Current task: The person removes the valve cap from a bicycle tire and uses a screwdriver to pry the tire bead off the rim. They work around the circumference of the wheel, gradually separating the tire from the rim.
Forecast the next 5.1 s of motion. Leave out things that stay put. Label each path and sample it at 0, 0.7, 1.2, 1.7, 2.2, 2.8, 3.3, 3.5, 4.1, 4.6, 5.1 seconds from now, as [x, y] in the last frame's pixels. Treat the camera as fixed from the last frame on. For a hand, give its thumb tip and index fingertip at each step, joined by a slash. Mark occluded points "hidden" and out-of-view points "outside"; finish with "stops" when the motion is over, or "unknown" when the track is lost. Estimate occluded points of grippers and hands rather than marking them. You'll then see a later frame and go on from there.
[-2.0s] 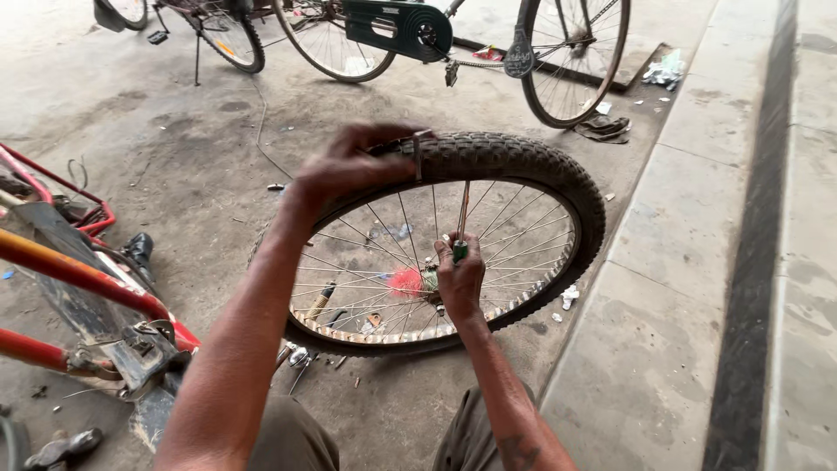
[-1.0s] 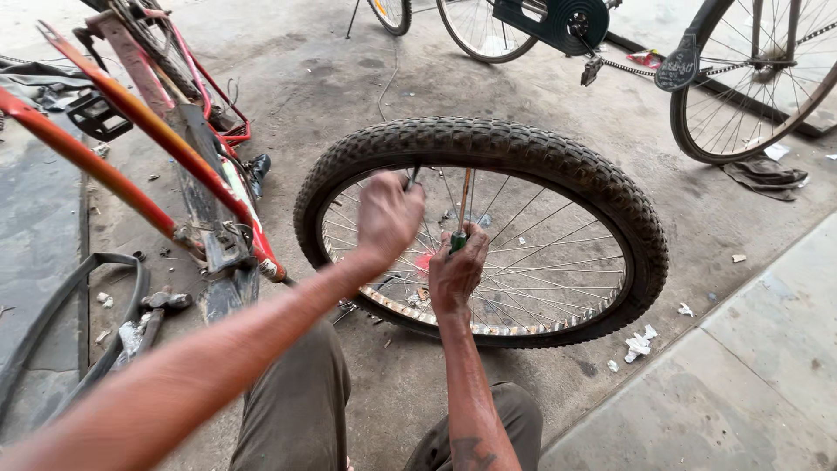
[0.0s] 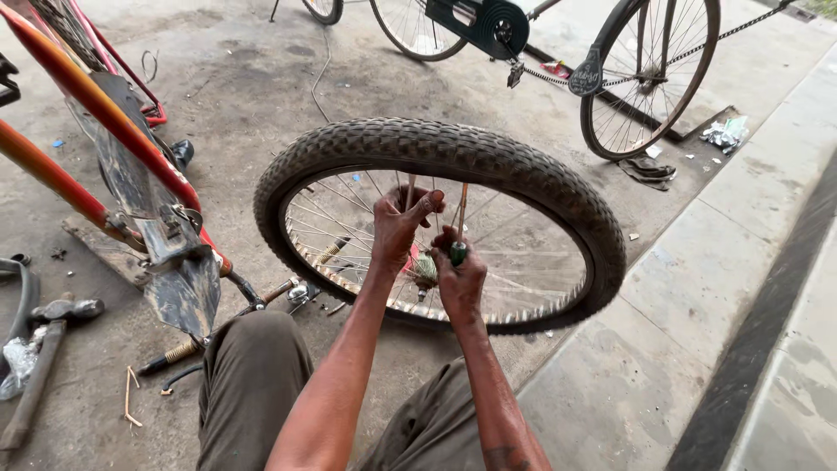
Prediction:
bicycle wheel with knobby black tire: [432, 249] [426, 265] [415, 255] [406, 252] [395, 254] [396, 259] [392, 255] [391, 259] [388, 267] [380, 268] [377, 259]
green-handled screwdriver: [459, 242] [480, 279] [486, 307] [588, 336] [639, 373] [723, 342] [591, 351] [564, 354] [492, 294] [528, 302] [571, 362]
short metal tire lever: [411, 194] [461, 207] [466, 219] [450, 236] [434, 255] [443, 287] [462, 267] [461, 262] [456, 234] [415, 226] [410, 231]
left hand: [439, 194]/[431, 196] [482, 218]/[470, 221] [482, 219]/[474, 239] [468, 232]/[462, 248] [456, 246]/[451, 255] [461, 276]/[446, 269] [476, 257]/[462, 259] [480, 251]/[464, 253] [471, 230]/[458, 240] [434, 224]/[431, 222] [430, 226]/[429, 237]
right hand: [437, 249]/[444, 228] [449, 271]/[467, 254] [466, 325]/[495, 298] [587, 364]/[593, 329] [655, 406]/[643, 362] [727, 359]/[715, 340] [586, 369]/[592, 337] [556, 370]/[568, 336] [471, 285]/[505, 274] [529, 340]/[536, 298] [572, 386]/[581, 349]

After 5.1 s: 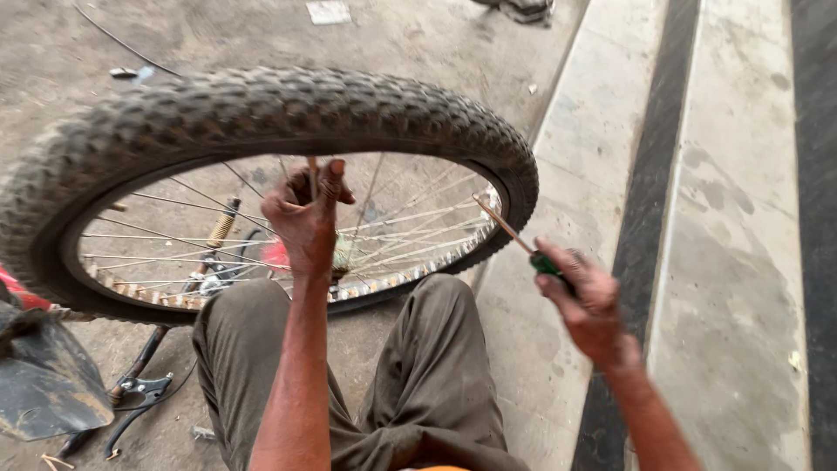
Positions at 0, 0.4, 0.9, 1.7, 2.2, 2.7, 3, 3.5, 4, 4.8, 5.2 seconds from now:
bicycle wheel with knobby black tire: [288, 229] [303, 225] [314, 226] [283, 218] [277, 230] [295, 231] [309, 235] [319, 264] [307, 229] [287, 231] [292, 230]
green-handled screwdriver: [534, 254] [574, 237] [617, 208] [551, 227] [552, 250] [594, 224] [614, 187] [655, 263] [584, 202] [509, 214] [467, 220]
short metal tire lever: [314, 179] [312, 188] [311, 241] [314, 196] [341, 209] [324, 239] [329, 247] [336, 258] [343, 270] [344, 183] [335, 161]
left hand: [338, 165]/[340, 177] [338, 174]/[341, 185] [329, 227]/[298, 236] [333, 179]/[330, 195] [348, 188]/[343, 196] [347, 224]/[330, 225] [333, 258]/[316, 257] [362, 287]/[339, 284] [354, 253]/[323, 251] [357, 170]/[348, 181] [354, 154]/[345, 161]
right hand: [539, 275]/[540, 238] [600, 261]/[580, 231] [643, 238]/[601, 209] [568, 265]/[553, 223] [565, 288]/[550, 236] [612, 259]/[585, 223] [639, 206]/[605, 190] [670, 277]/[638, 241] [565, 225]/[548, 197] [519, 247]/[518, 209] [460, 232]/[482, 201]

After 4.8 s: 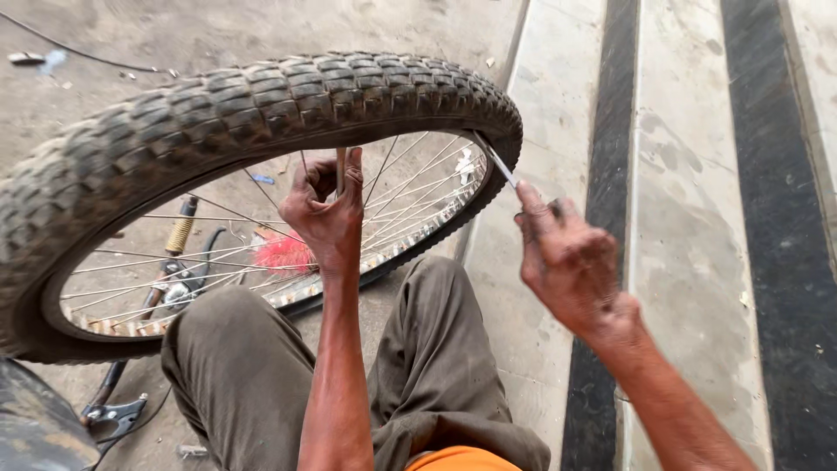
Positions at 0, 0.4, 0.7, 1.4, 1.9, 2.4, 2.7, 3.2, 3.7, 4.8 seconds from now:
bicycle wheel with knobby black tire: [288, 229] [286, 226] [287, 224] [296, 225] [327, 209] [322, 209] [320, 208] [332, 207] [303, 198] [289, 222]
green-handled screwdriver: [518, 191] [464, 201] [409, 181] [534, 201] [564, 203] [582, 225] [580, 224] [595, 161] [549, 178] [464, 231]
short metal tire lever: [341, 171] [328, 149] [324, 156] [296, 167] [288, 194] [249, 236] [250, 238] [257, 289] [287, 205] [300, 152]
left hand: [354, 157]/[345, 169] [348, 140]/[336, 148] [351, 146]/[340, 141] [326, 151]/[326, 159] [315, 165]/[320, 168] [267, 223]/[275, 198] [263, 238]/[280, 209] [264, 269]/[262, 253] [306, 183]/[304, 186] [322, 138]/[326, 143]
right hand: [529, 222]/[528, 185] [457, 213]/[479, 180] [390, 182]/[406, 159] [537, 223]/[531, 189] [579, 219]/[564, 193] [598, 246]/[585, 213] [599, 245]/[582, 213] [613, 187]/[574, 170] [559, 200]/[537, 168] [465, 243]/[455, 217]

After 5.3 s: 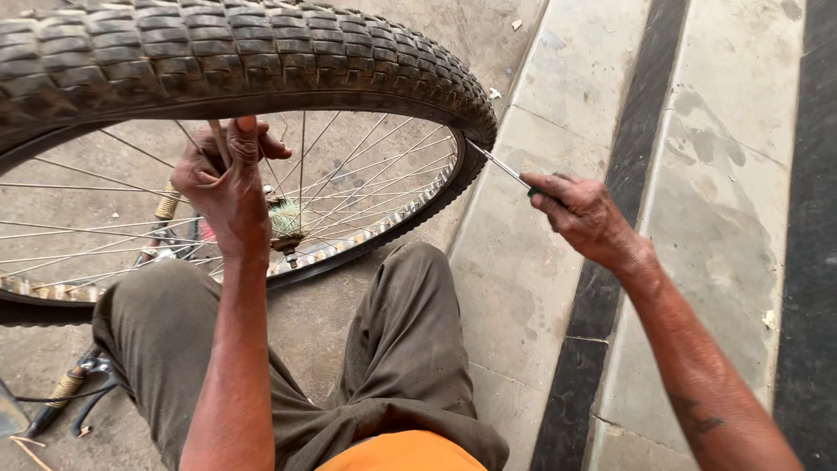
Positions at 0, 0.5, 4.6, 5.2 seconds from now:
bicycle wheel with knobby black tire: [255, 196] [256, 182] [216, 208] [253, 191]
green-handled screwdriver: [530, 187] [556, 130] hidden [494, 28]
short metal tire lever: [221, 144] [217, 174] hidden hidden
left hand: [246, 122]/[259, 131] [245, 141]/[261, 163] outside [160, 59]/outside
right hand: [532, 200]/[522, 176] [570, 137]/[548, 132] [357, 29]/[363, 12] [455, 34]/outside

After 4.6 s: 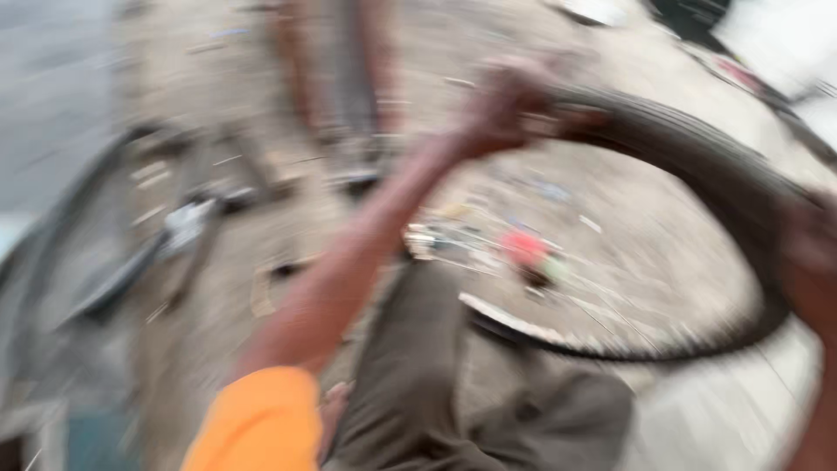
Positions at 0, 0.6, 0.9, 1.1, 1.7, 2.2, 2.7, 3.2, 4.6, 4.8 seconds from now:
bicycle wheel with knobby black tire: [562, 249] [598, 257] [587, 233] [587, 226] [607, 224] [601, 220] [594, 234] [585, 223] [629, 243] [655, 246]
green-handled screwdriver: hidden outside outside outside [805, 151] [767, 194] [775, 217] [724, 216] [732, 256] [825, 220]
left hand: [565, 124]/[563, 100] [656, 167]/[638, 107] [708, 161]/[668, 118] [688, 150]/[652, 116] [676, 153]/[643, 113] [655, 146]/[627, 102] [669, 169]/[639, 127] [694, 164]/[676, 118] [655, 163]/[612, 136] [656, 167]/[617, 141]
right hand: [769, 223]/[779, 216] outside outside [832, 300]/outside outside/[819, 140] [770, 200]/[760, 206] [770, 233]/[763, 211] [714, 239]/[739, 198] [741, 278]/[738, 253] outside/[819, 215]

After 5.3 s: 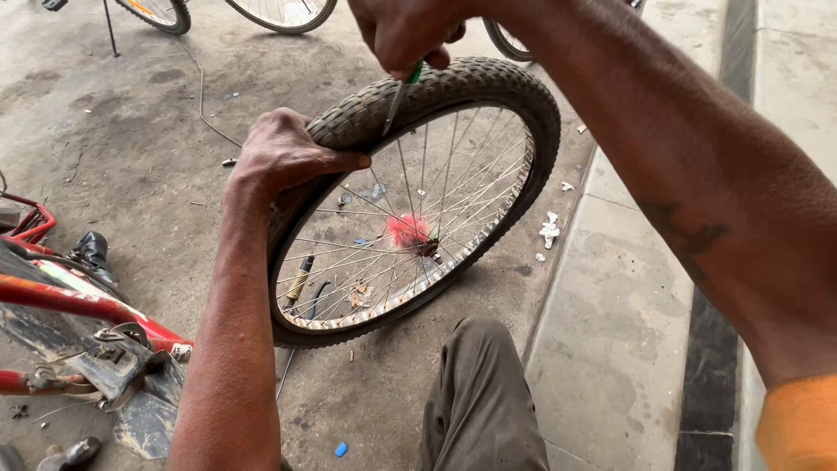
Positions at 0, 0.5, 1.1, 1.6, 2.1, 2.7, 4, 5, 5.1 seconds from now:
bicycle wheel with knobby black tire: [413, 222] [396, 217] [382, 217] [383, 224] [388, 226] [381, 223] [380, 230] [384, 266] [384, 272]
green-handled screwdriver: [404, 81] [400, 184] [375, 186] [499, 99] [456, 82] [403, 53] [389, 197] [459, 244] [463, 249]
left hand: [358, 165]/[318, 165] [341, 161]/[303, 153] [313, 169]/[268, 138] [330, 157]/[278, 90] [352, 145]/[312, 137] [334, 149]/[296, 143] [341, 151]/[311, 123] [309, 241]/[269, 207] [308, 257]/[264, 219]
right hand: [422, 66]/[425, 76] [407, 200]/[393, 167] [389, 206]/[367, 168] [509, 113]/[493, 97] [474, 88]/[464, 77] [410, 39]/[402, 51] [388, 208]/[394, 177] [479, 200]/[467, 199] [477, 204]/[473, 200]

